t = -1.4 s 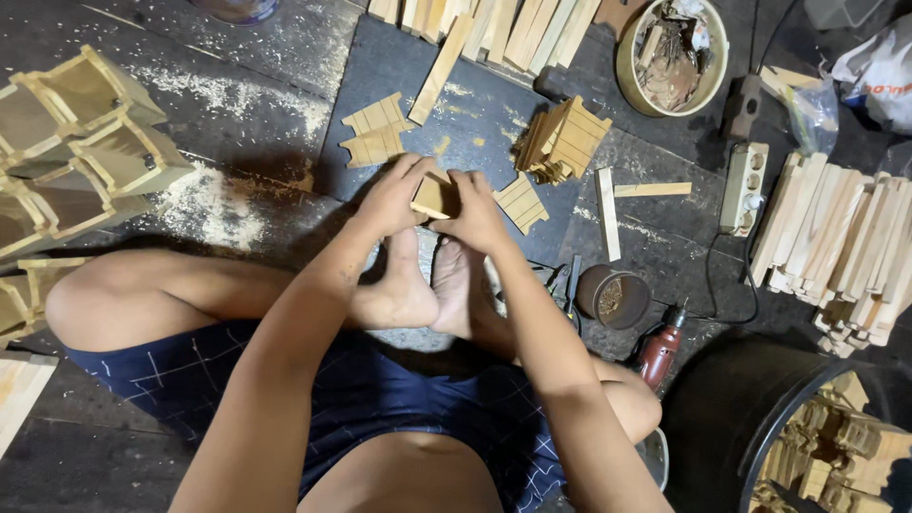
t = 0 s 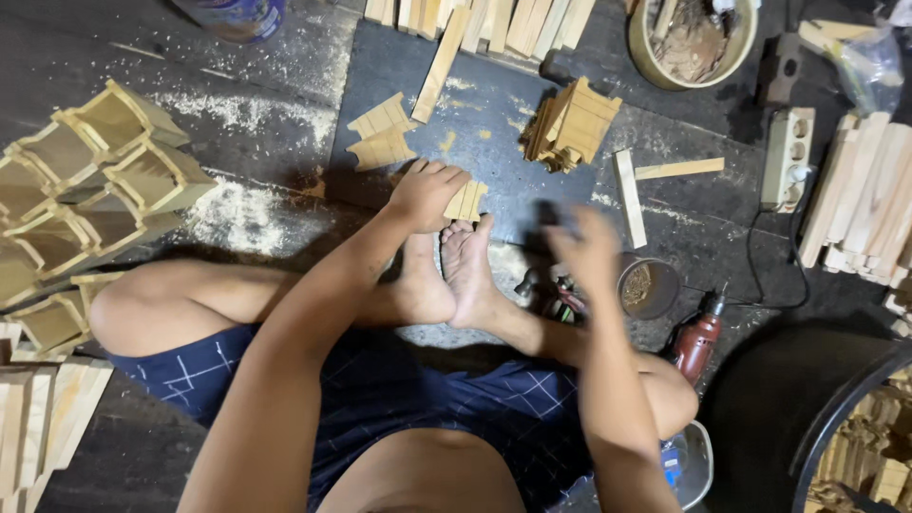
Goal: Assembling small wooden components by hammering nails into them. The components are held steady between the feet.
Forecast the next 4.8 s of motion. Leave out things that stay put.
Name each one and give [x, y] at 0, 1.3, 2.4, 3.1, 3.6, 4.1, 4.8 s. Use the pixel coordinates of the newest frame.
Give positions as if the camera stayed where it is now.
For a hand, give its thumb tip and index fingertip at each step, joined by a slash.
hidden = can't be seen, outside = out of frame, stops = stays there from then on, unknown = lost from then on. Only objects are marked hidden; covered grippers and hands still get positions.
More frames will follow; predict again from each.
claw hammer with red and black handle: [556, 292] [556, 292] [556, 292] [556, 292] [546, 278] [527, 264] [487, 232]
right hand: [551, 230]/[563, 209] [633, 277]/[637, 273] [487, 216]/[490, 210] [465, 218]/[475, 213] [554, 296]/[565, 281] [530, 280]/[537, 275] [477, 261]/[495, 235]

